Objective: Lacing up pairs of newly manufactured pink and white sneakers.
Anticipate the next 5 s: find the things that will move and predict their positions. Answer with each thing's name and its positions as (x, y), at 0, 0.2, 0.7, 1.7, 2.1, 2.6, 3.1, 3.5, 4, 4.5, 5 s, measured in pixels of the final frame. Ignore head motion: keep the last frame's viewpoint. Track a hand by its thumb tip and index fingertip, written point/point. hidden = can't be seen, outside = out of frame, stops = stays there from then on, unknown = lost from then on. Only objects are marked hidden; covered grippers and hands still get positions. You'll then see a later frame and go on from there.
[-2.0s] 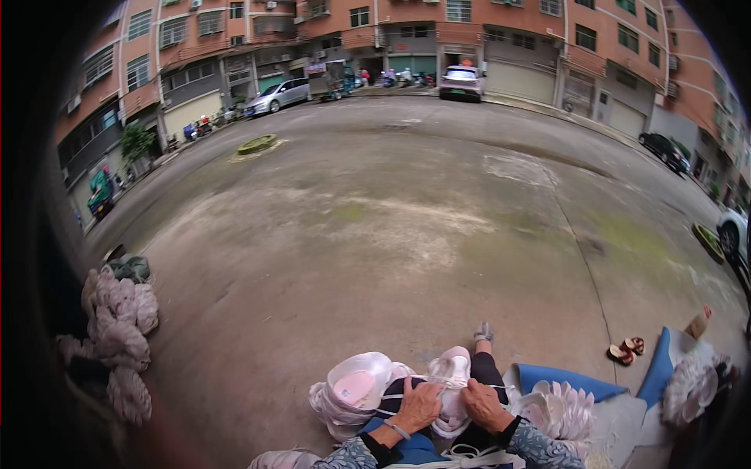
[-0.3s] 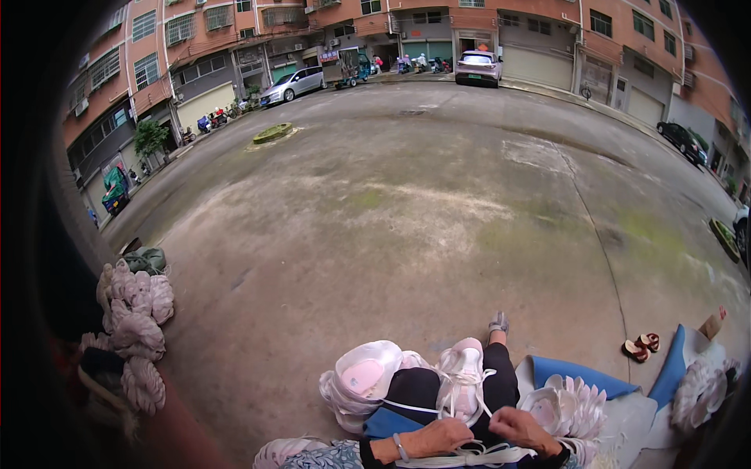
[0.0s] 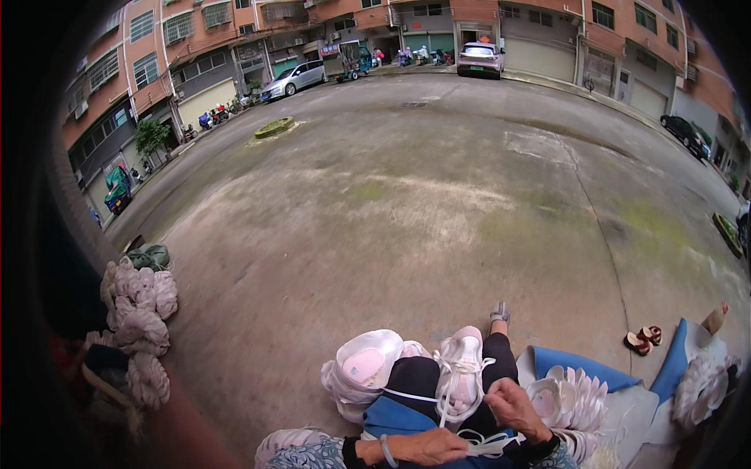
pink and white sneaker upper: (460, 373) (460, 373) (463, 365) (468, 364) (465, 363) (465, 364) (471, 362) (463, 363) (460, 362) (462, 362) (465, 359)
left hand: (463, 449)/(459, 446) (428, 405)/(430, 409) (456, 381)/(456, 377) (453, 376)/(450, 374) (456, 377)/(456, 374) (453, 377)/(451, 373) (430, 374)/(430, 370) (431, 378)/(436, 379) (452, 385)/(445, 378) (452, 383)/(446, 376) (455, 376)/(456, 371)
right hand: (488, 399)/(493, 398) (511, 384)/(517, 385) (488, 393)/(495, 397) (475, 386)/(476, 381) (471, 380)/(473, 374) (503, 371)/(501, 362) (483, 374)/(482, 370) (470, 378)/(472, 377) (475, 376)/(479, 377) (473, 376)/(473, 374) (469, 376)/(467, 371)

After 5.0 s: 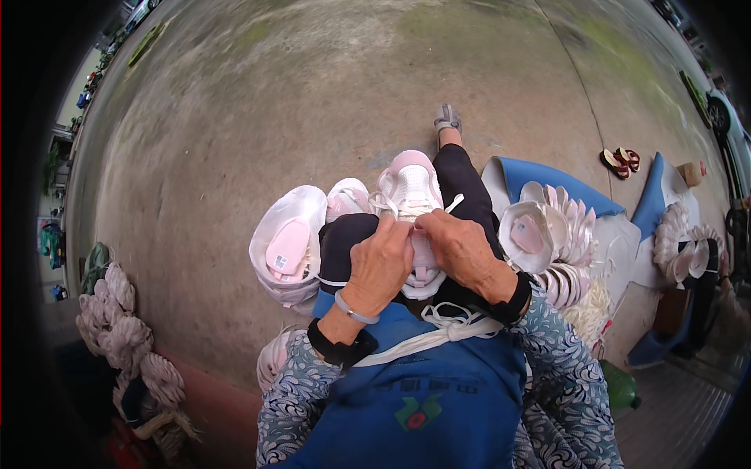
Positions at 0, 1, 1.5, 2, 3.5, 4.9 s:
white shoelace: (415, 211) (414, 209) (414, 210) (411, 209) (413, 210) (406, 242)
left hand: (408, 239)/(407, 231) (392, 232)/(402, 226) (396, 232)/(405, 229) (397, 233)/(404, 230) (406, 239)/(404, 229) (337, 285)/(336, 287)
right hand: (427, 235)/(424, 227) (421, 237)/(416, 231) (430, 240)/(428, 232) (429, 236)/(425, 228) (426, 234)/(429, 230) (383, 294)/(384, 285)

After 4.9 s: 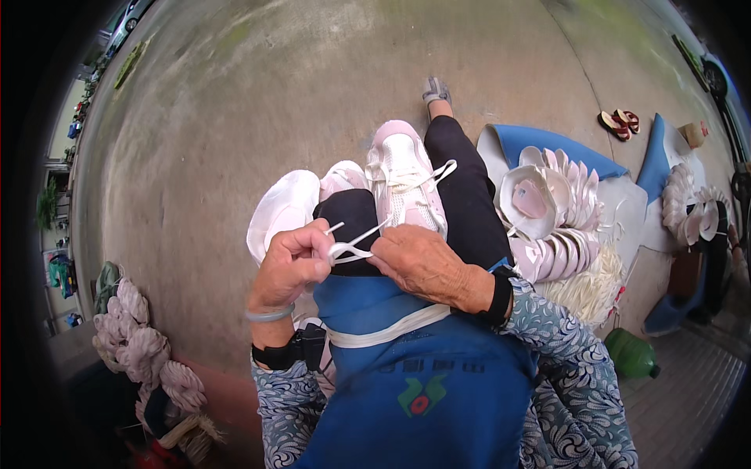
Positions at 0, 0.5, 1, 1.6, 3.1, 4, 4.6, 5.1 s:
white shoelace: (393, 211) (371, 266) (391, 215) (391, 215) (384, 206) (390, 219) (376, 208) (371, 210)
left hand: (325, 260)/(325, 263) (392, 227)/(392, 242) (362, 243)/(360, 257) (367, 273)/(355, 274) (272, 208)/(284, 226) (359, 339)/(359, 338) (369, 322)/(368, 324) (200, 275)/(210, 280)
right hand: (376, 268)/(377, 258) (337, 422)/(330, 412) (435, 207)/(435, 201) (426, 207)/(425, 203) (446, 180)/(451, 186) (429, 201)/(430, 195) (424, 185)/(431, 198) (614, 135)/(612, 157)

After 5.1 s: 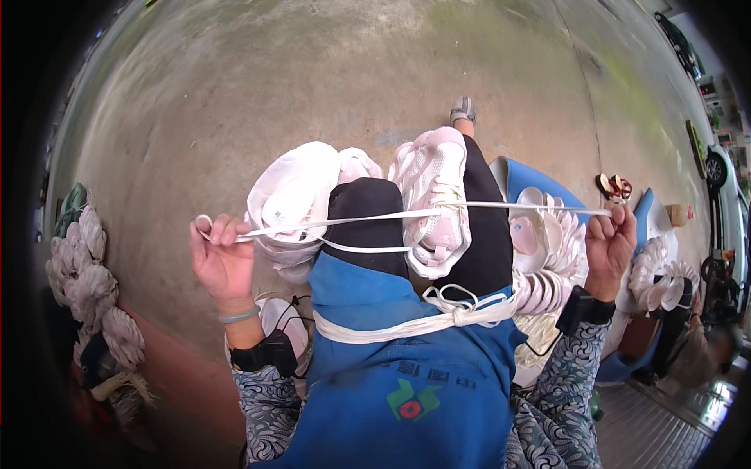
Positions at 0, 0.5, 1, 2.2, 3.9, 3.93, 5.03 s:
white shoelace: (432, 210) (442, 210) (451, 211) (479, 228) (427, 218) (427, 217) (440, 197)
left hand: (190, 225)/(202, 235) (407, 196)/(401, 196) (431, 202)/(422, 192) (278, 159)/(297, 138) (418, 289)/(419, 281) (416, 291)/(416, 285) (433, 215)/(426, 211)
right hand: (628, 204)/(623, 222) (612, 214)/(598, 221) (583, 215)/(569, 224) (621, 235)/(608, 235) (428, 286)/(428, 290) (430, 286)/(431, 291) (463, 256)/(443, 242)

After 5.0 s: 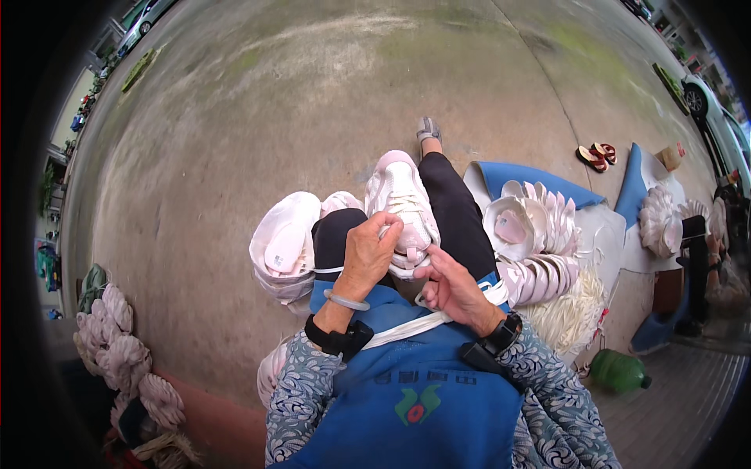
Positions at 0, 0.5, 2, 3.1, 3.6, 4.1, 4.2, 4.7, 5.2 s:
white shoelace: (402, 209) (404, 213) (406, 219) (398, 232) (388, 228) (391, 227) (403, 220) stops
left hand: (399, 225)/(395, 224) (395, 229)/(391, 228) (402, 240)/(398, 239) (395, 278)/(381, 284) (382, 251)/(394, 260) (393, 235)/(405, 237) (403, 229)/(411, 231) stops
right hand: (436, 254)/(421, 249) (422, 248)/(421, 266) (426, 256)/(425, 273) (422, 255)/(421, 277) (414, 251)/(413, 275) (428, 243)/(427, 240) (431, 229)/(430, 227) (426, 230)/(425, 222) (423, 223)/(422, 221)

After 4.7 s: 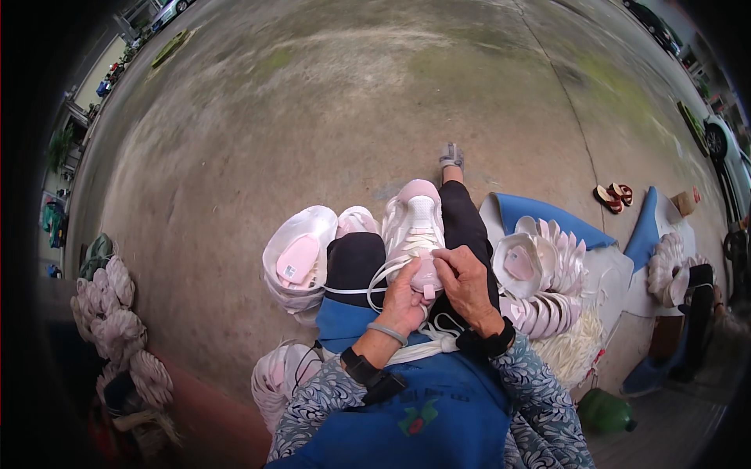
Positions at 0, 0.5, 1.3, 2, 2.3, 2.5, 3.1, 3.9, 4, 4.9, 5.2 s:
white shoelace: (413, 247) (413, 246) (412, 249) (432, 256) (420, 257) (417, 254) (403, 250) (414, 242) (413, 241) (425, 250) (423, 253)
left hand: (416, 258)/(420, 258) (417, 256)/(423, 257) (424, 268)/(425, 268) (422, 268)/(429, 276) (400, 286)/(405, 305) (376, 257)/(383, 268) (393, 259)/(391, 249) (407, 258)/(407, 250) (408, 258)/(408, 250) (405, 258)/(405, 257) (403, 268)/(407, 261)
right hand: (438, 263)/(437, 255) (436, 256)/(435, 253) (459, 226)/(453, 236) (634, 233)/(633, 245) (579, 227)/(575, 235) (505, 243)/(507, 246) (421, 261)/(422, 252) (413, 252)/(421, 260) (412, 252)/(417, 260) (473, 264)/(474, 258) (480, 265)/(476, 256)

